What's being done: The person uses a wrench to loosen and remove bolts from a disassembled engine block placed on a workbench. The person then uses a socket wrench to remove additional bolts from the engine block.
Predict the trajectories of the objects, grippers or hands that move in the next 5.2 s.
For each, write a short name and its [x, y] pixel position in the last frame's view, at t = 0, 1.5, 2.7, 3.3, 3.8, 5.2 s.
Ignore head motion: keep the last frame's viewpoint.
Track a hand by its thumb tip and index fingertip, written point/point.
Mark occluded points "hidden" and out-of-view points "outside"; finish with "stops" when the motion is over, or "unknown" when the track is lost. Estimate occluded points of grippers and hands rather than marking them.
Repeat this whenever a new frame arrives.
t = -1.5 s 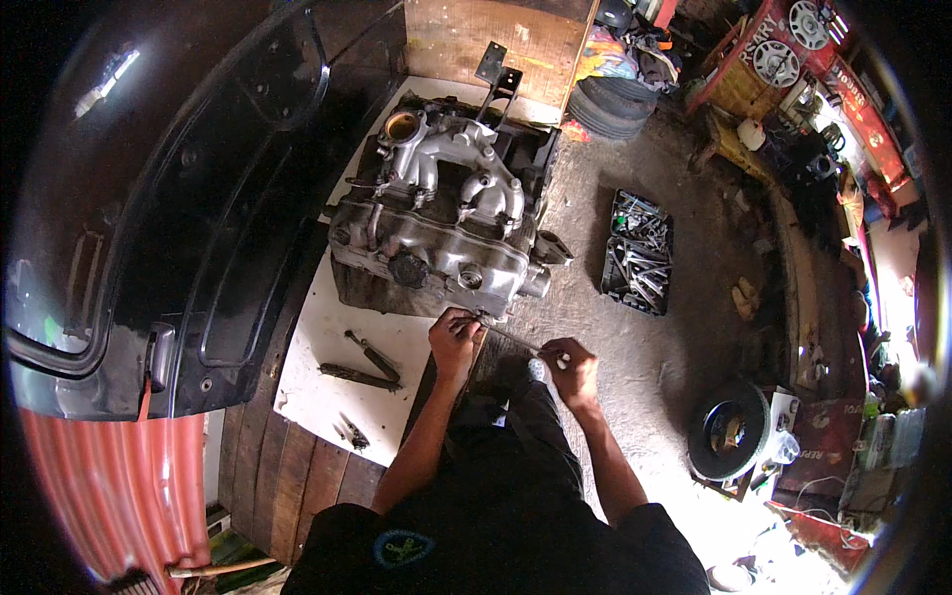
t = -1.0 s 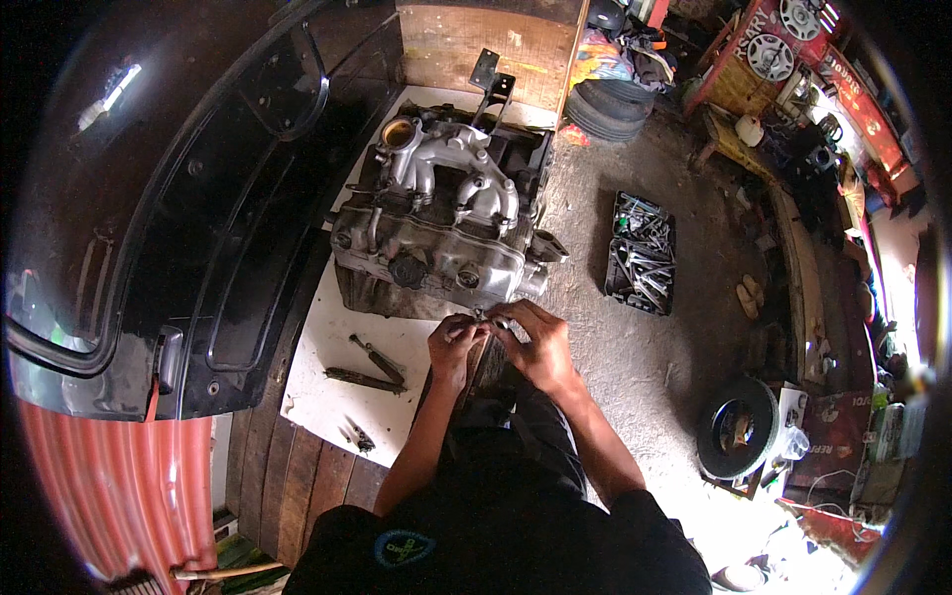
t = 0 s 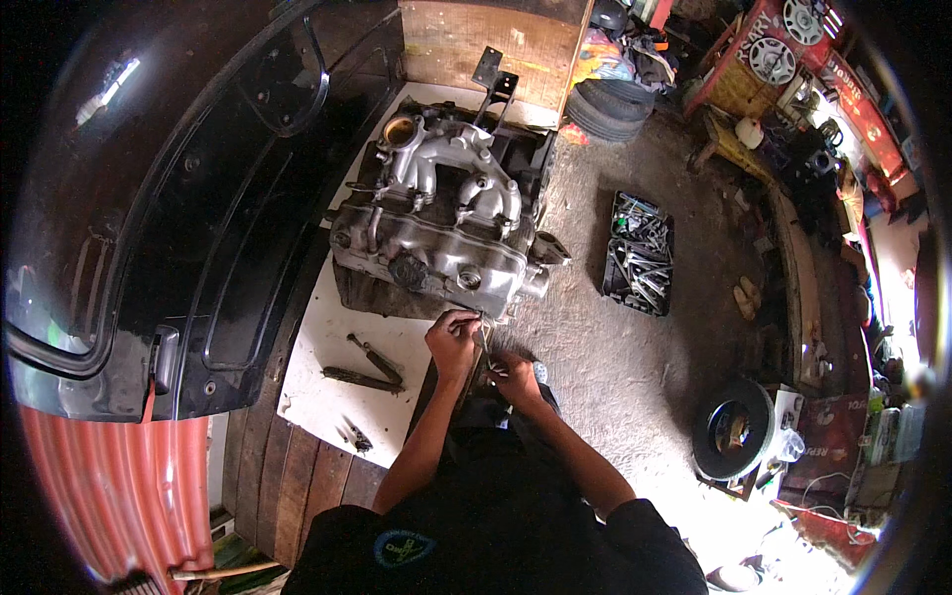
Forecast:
silver socket-end wrench: [488, 350] [498, 349] [505, 332] [496, 346] [494, 351] [520, 349]
right hand: [490, 373]/[494, 358] [512, 376]/[517, 362] [510, 340]/[518, 324] [511, 373]/[515, 361] [498, 374]/[503, 361] [542, 364]/[546, 353]

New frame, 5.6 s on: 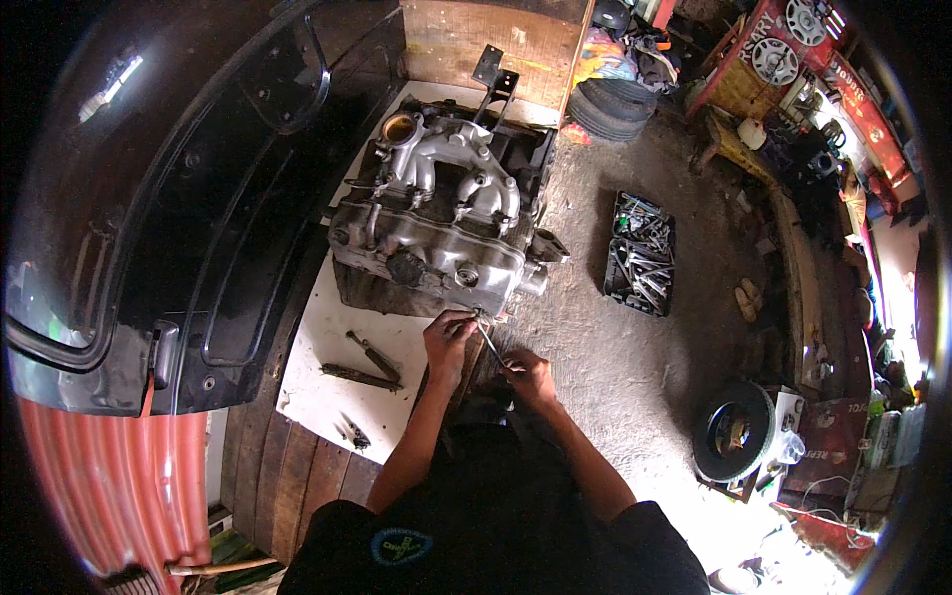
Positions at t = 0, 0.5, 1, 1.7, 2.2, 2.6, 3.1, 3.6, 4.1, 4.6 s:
silver socket-end wrench: [492, 348] [484, 349] [483, 348] [517, 304] [511, 328] [495, 347] [484, 347] [481, 347] [508, 346] [477, 299]
right hand: [504, 371]/[507, 357] [482, 372]/[487, 355] [482, 375]/[487, 360] [529, 302]/[540, 286] [535, 337]/[543, 328] [512, 373]/[515, 360] [480, 371]/[484, 354] [479, 373]/[482, 357] [527, 369]/[532, 357] [473, 294]/[481, 275]

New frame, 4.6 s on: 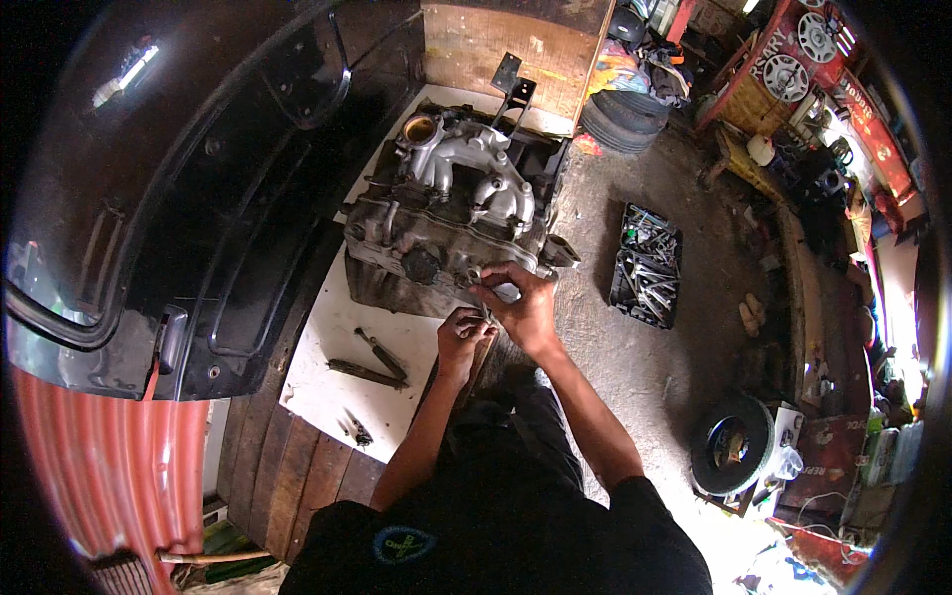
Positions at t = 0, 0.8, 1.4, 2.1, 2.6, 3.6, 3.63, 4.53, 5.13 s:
silver socket-end wrench: [489, 300] [498, 351] [493, 351] [498, 351] [497, 351] [481, 316] [486, 321] [523, 293] [520, 290]
right hand: [485, 295]/[495, 277] [506, 374]/[510, 361] [493, 371]/[496, 357] [505, 373]/[509, 360] [500, 375]/[505, 364] [463, 306]/[471, 291] [472, 311]/[481, 295] [528, 276]/[528, 263] [511, 269]/[513, 259]

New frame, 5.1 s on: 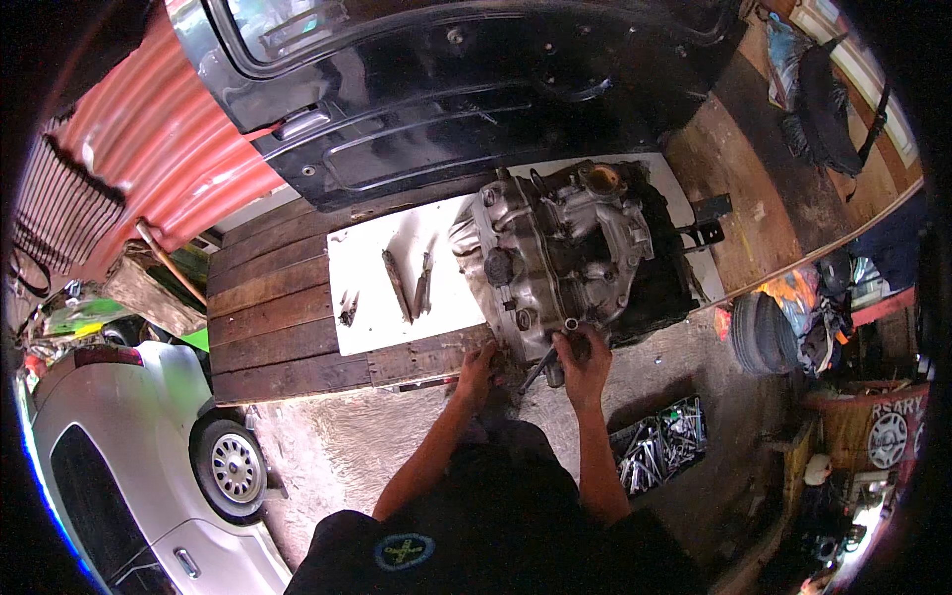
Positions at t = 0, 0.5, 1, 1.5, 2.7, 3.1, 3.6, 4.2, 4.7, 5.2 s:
left hand: [497, 344]/[504, 354] [500, 349]/[498, 347] [494, 350]/[496, 344] [494, 356]/[496, 354] [476, 340]/[489, 351] [470, 309]/[482, 312] [507, 348]/[501, 344] [487, 346]/[493, 349] [497, 349]/[494, 354] [483, 344]/[480, 356]

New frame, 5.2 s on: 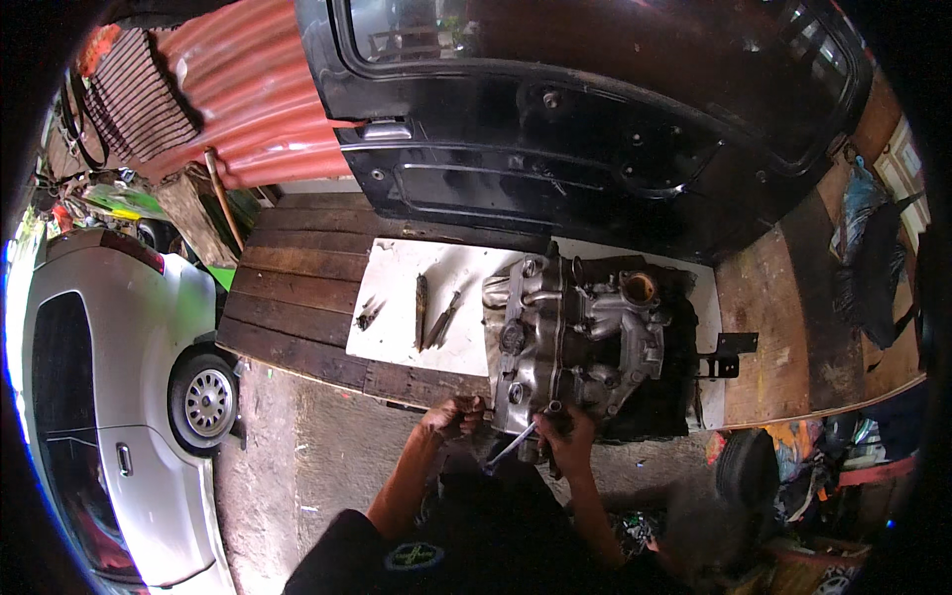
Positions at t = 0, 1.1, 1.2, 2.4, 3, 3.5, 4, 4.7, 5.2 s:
silver socket-end wrench: [522, 436] [525, 434] [523, 435] [523, 435] [450, 424] [369, 390] [332, 349] [329, 327] [345, 296]
dark threaded stud bolt: hidden hidden hidden [385, 404] [400, 410] [331, 371] [311, 334] [296, 314] [305, 304]
left hand: [478, 397]/[471, 406] [485, 385]/[489, 385] [487, 397]/[489, 396] [363, 409]/[364, 412] [391, 406]/[398, 411] [315, 376]/[324, 382] [285, 351]/[305, 330] [275, 323]/[283, 320] [295, 313]/[287, 300]
right hand: [538, 419]/[542, 415] [538, 417]/[543, 414] [536, 418]/[542, 415] [541, 417]/[545, 413] [443, 407]/[445, 409] [356, 363]/[360, 367] [319, 323]/[322, 327] [313, 308]/[313, 303] [320, 300]/[320, 299]

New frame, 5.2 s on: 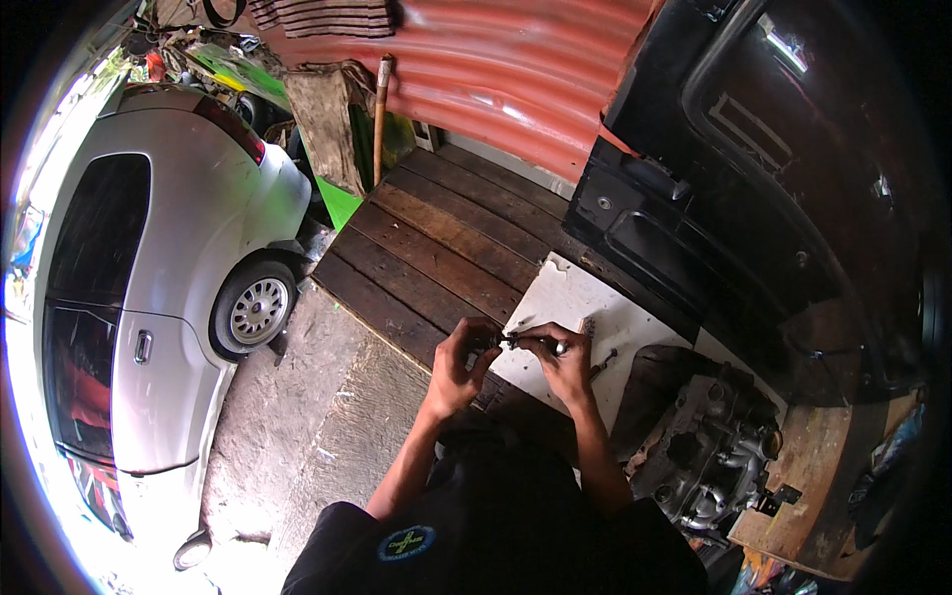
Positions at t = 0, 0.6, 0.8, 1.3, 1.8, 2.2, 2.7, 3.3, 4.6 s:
silver socket-end wrench: [559, 350] [573, 352] [566, 361] [559, 374] [555, 384] [532, 391] [532, 393] [546, 379] [707, 409]
left hand: [498, 349]/[494, 331] [493, 339]/[489, 337] [497, 337]/[493, 349] [511, 346]/[513, 336] [506, 346]/[498, 340] [497, 353]/[489, 343] [504, 350]/[496, 336] [522, 389]/[524, 389] [668, 406]/[666, 392]
right hand: [524, 339]/[523, 336] [532, 335]/[534, 333] [534, 340]/[535, 336] [544, 341]/[543, 339] [546, 346]/[551, 340] [529, 360]/[532, 355] [531, 361]/[533, 356] [578, 347]/[562, 345] [740, 415]/[735, 413]

